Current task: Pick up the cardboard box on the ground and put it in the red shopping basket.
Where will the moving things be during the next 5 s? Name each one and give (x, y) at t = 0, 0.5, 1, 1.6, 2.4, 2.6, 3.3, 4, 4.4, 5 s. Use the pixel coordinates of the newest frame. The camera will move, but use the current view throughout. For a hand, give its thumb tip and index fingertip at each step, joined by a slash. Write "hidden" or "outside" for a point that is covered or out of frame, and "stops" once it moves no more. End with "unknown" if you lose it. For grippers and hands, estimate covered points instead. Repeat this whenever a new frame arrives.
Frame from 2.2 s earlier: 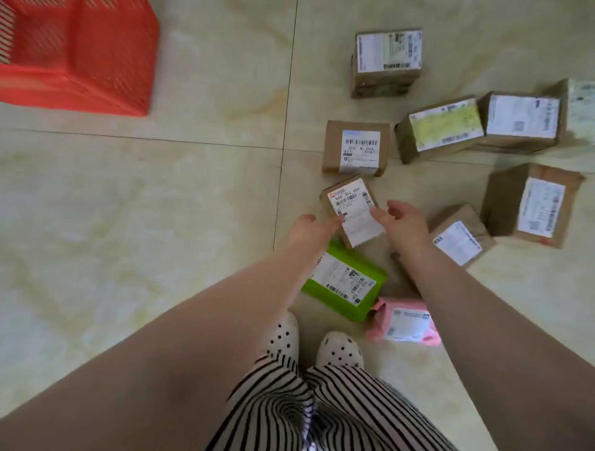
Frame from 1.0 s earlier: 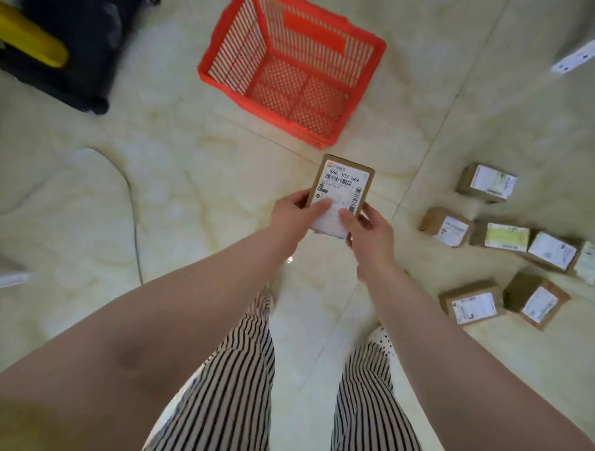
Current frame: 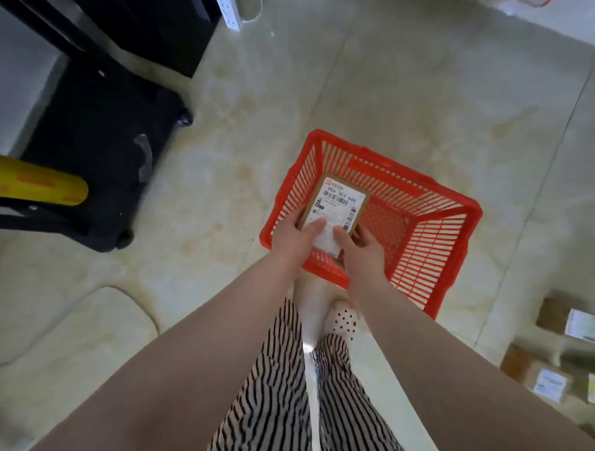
small cardboard box with white label and red logo: (334, 213) (327, 192) (315, 196) stops
cardboard box with yellow label: (586, 385) (586, 385) (586, 385) (586, 385) (586, 385) (586, 385) (586, 385) outside outside outside
left hand: (322, 219)/(315, 208) (321, 200)/(316, 195) (308, 201)/(303, 198) (306, 202)/(296, 212) (499, 339)/(504, 348) (593, 404)/(578, 400) outside outside outside outside/(587, 337)
right hand: (336, 230)/(340, 218) (329, 200)/(333, 195) (318, 203)/(322, 198) (321, 204)/(332, 207) (552, 397)/(530, 387) outside outside outside/(584, 393) outside outside

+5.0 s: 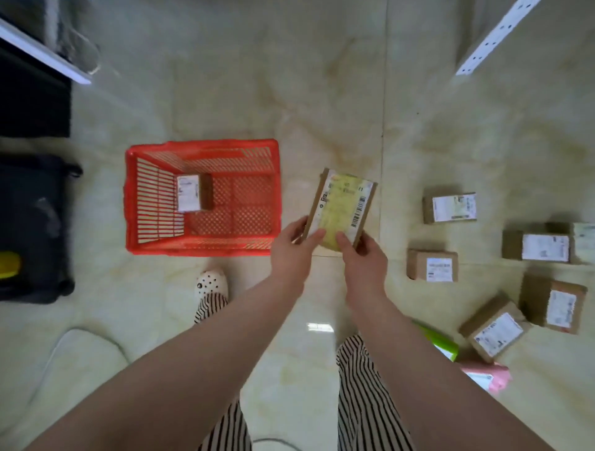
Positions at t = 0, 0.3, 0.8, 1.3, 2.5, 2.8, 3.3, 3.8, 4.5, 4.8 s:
cardboard box with yellow label: (341, 209) (214, 200) (187, 188) (212, 190) stops
flat cardboard box with small white and blue label: (434, 266) (434, 266) (434, 266) (434, 266) (434, 266) (434, 266) (434, 266) (434, 266) (441, 264) (425, 244)
left hand: (323, 232)/(312, 219) (196, 220)/(191, 214) (175, 201)/(174, 201) (202, 203)/(200, 209) (204, 200)/(206, 210) (320, 239)/(317, 243) (480, 292)/(451, 277) (458, 258)/(440, 243) (438, 262)/(425, 251) (419, 247)/(408, 237)
right hand: (339, 233)/(345, 224) (209, 221)/(217, 211) (185, 201)/(192, 195) (212, 200)/(220, 195) (234, 219)/(229, 222) (363, 281)/(358, 284) (494, 334)/(481, 335) (463, 286)/(445, 294) (441, 270)/(439, 270) (428, 259)/(436, 252)

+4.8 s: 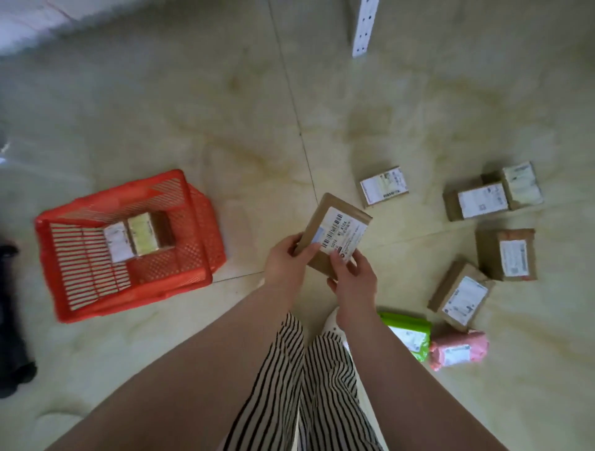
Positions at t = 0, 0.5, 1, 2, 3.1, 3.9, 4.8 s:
flat cardboard box with small white and blue label: (334, 236) (176, 250) (109, 244) (171, 224) (165, 223) stops
cardboard box with white and pale yellow label: (384, 186) (384, 186) (384, 186) (384, 186) (384, 186) (384, 186) (372, 182)
left hand: (318, 243)/(311, 234) (147, 274)/(150, 265) (81, 270)/(88, 259) (152, 239)/(161, 251) (182, 258)/(187, 260) (380, 159)/(356, 158) (363, 186)/(349, 182)
right hand: (332, 252)/(344, 242) (165, 272)/(175, 255) (80, 258)/(107, 246) (165, 232)/(181, 223) (243, 290)/(246, 294) (415, 197)/(406, 213) (372, 189)/(374, 193)

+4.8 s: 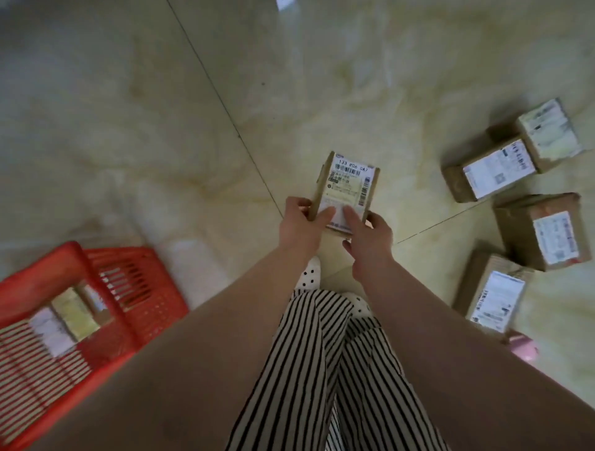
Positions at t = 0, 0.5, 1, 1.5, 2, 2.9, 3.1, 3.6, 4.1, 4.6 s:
cardboard box with white and pale yellow label: (345, 192) (199, 302) outside outside (17, 343) stops
left hand: (332, 207)/(312, 203) (156, 377)/(153, 340) outside outside (0, 369)/(18, 361) outside outside outside outside outside/(572, 161)
right hand: (347, 207)/(351, 209) (188, 355)/(212, 329) outside outside (10, 361)/(29, 342) outside outside outside outside outside

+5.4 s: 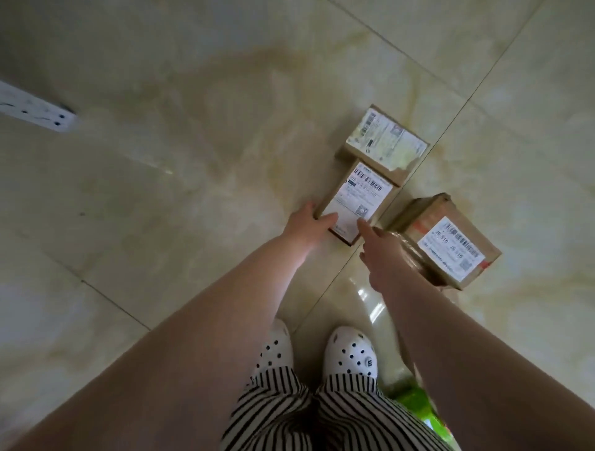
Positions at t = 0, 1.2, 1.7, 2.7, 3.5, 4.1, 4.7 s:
cardboard box with white QR code label: (357, 201) outside outside outside outside outside outside

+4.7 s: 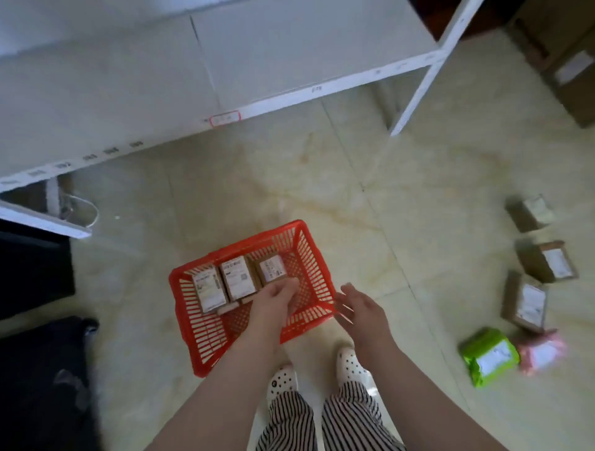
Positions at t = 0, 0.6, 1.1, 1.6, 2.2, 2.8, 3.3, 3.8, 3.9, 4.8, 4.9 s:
cardboard box with faded greenish label: (532, 213) (532, 213) (532, 213) (532, 213) (532, 213) (541, 198) (529, 200) (384, 250) (348, 265) (270, 264) (270, 264)
left hand: (297, 284)/(300, 286) outside outside outside (560, 205)/(532, 195) (549, 196)/(532, 187) (556, 183)/(533, 170) (400, 261)/(374, 256) (357, 277)/(333, 273) (266, 280)/(267, 287) (264, 281)/(263, 288)
right hand: (345, 289)/(336, 293) outside outside outside (582, 215)/(566, 229) (557, 205)/(555, 208) (568, 200)/(546, 198) (405, 256)/(398, 250) (365, 271)/(359, 265) (273, 269)/(276, 263) (274, 268)/(276, 262)

